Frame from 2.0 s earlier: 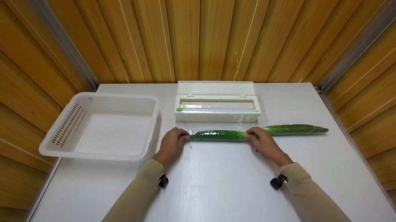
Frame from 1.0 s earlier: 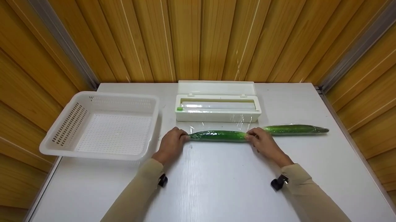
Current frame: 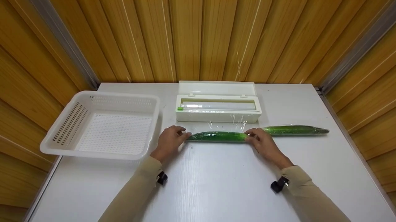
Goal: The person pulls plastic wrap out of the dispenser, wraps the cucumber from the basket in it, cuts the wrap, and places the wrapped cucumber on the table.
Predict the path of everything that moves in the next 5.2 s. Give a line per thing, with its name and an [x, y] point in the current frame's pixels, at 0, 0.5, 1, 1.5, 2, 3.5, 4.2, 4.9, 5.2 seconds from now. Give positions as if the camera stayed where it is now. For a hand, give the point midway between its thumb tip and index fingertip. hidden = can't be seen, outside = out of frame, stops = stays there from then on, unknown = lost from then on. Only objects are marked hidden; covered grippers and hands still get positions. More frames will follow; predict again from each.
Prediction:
left hand: [191, 134] [186, 115] [182, 115] [186, 110] stops
right hand: [249, 138] [248, 139] [248, 139] [249, 139] [248, 139] [248, 137] [248, 135] [240, 121] [234, 115]

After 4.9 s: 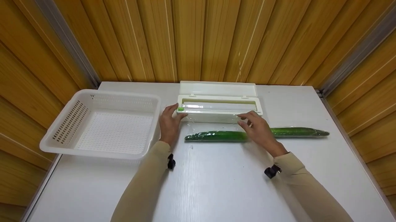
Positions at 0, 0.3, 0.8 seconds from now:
right hand: [241, 122] [235, 116] [226, 110]

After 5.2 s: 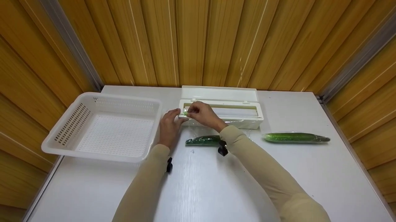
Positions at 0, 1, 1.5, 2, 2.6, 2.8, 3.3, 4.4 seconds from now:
small green slide cutter: [186, 113] [188, 114] [192, 114] [197, 114] [201, 114] [204, 114] [208, 115] [218, 115]
right hand: [191, 116] [192, 116] [195, 116] [199, 117] [206, 117] [207, 117] [212, 117] [222, 118]

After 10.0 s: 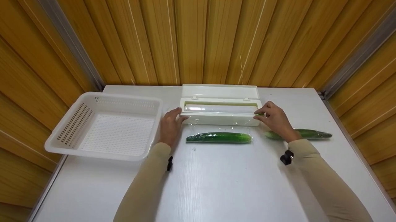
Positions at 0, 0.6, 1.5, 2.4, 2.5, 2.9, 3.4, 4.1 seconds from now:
left hand: [188, 115] [189, 115] [191, 120] [192, 121] [192, 122] [192, 124] [190, 128] [189, 136]
right hand: [258, 119] [259, 119] [260, 119] [262, 121] [262, 123] [263, 127] [265, 135] [264, 143]

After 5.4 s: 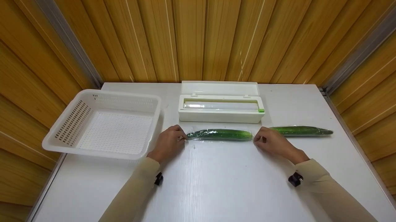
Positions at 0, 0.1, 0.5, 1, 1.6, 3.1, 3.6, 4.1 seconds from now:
left hand: [189, 142] [189, 142] [192, 142] [195, 132] [196, 136] stops
right hand: [259, 145] [257, 145] [256, 144] [252, 137] [250, 139] [251, 134] stops

